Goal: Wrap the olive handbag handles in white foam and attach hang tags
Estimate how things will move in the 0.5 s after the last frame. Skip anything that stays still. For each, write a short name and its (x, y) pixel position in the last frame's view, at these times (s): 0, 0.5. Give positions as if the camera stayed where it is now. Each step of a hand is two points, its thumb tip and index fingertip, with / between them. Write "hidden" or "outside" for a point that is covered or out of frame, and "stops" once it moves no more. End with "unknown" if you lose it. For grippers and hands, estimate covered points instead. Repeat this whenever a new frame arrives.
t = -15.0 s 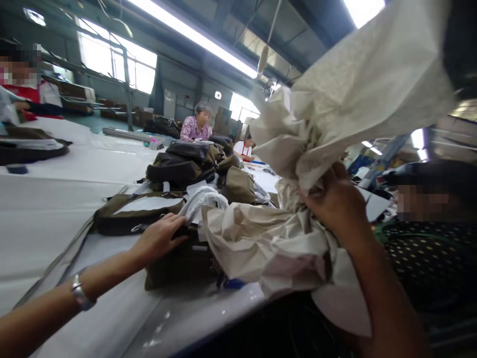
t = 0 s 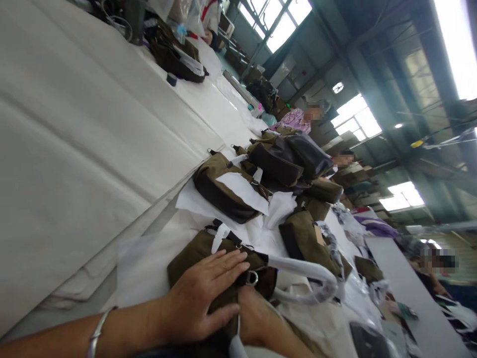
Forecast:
crumpled beige stuffing paper: (298, 323) outside
olive handbag with foam-wrapped handles: (220, 273) (232, 287)
left hand: (233, 305)/(249, 266) (232, 288)/(248, 252)
right hand: (215, 315)/(204, 304) (262, 302)/(246, 280)

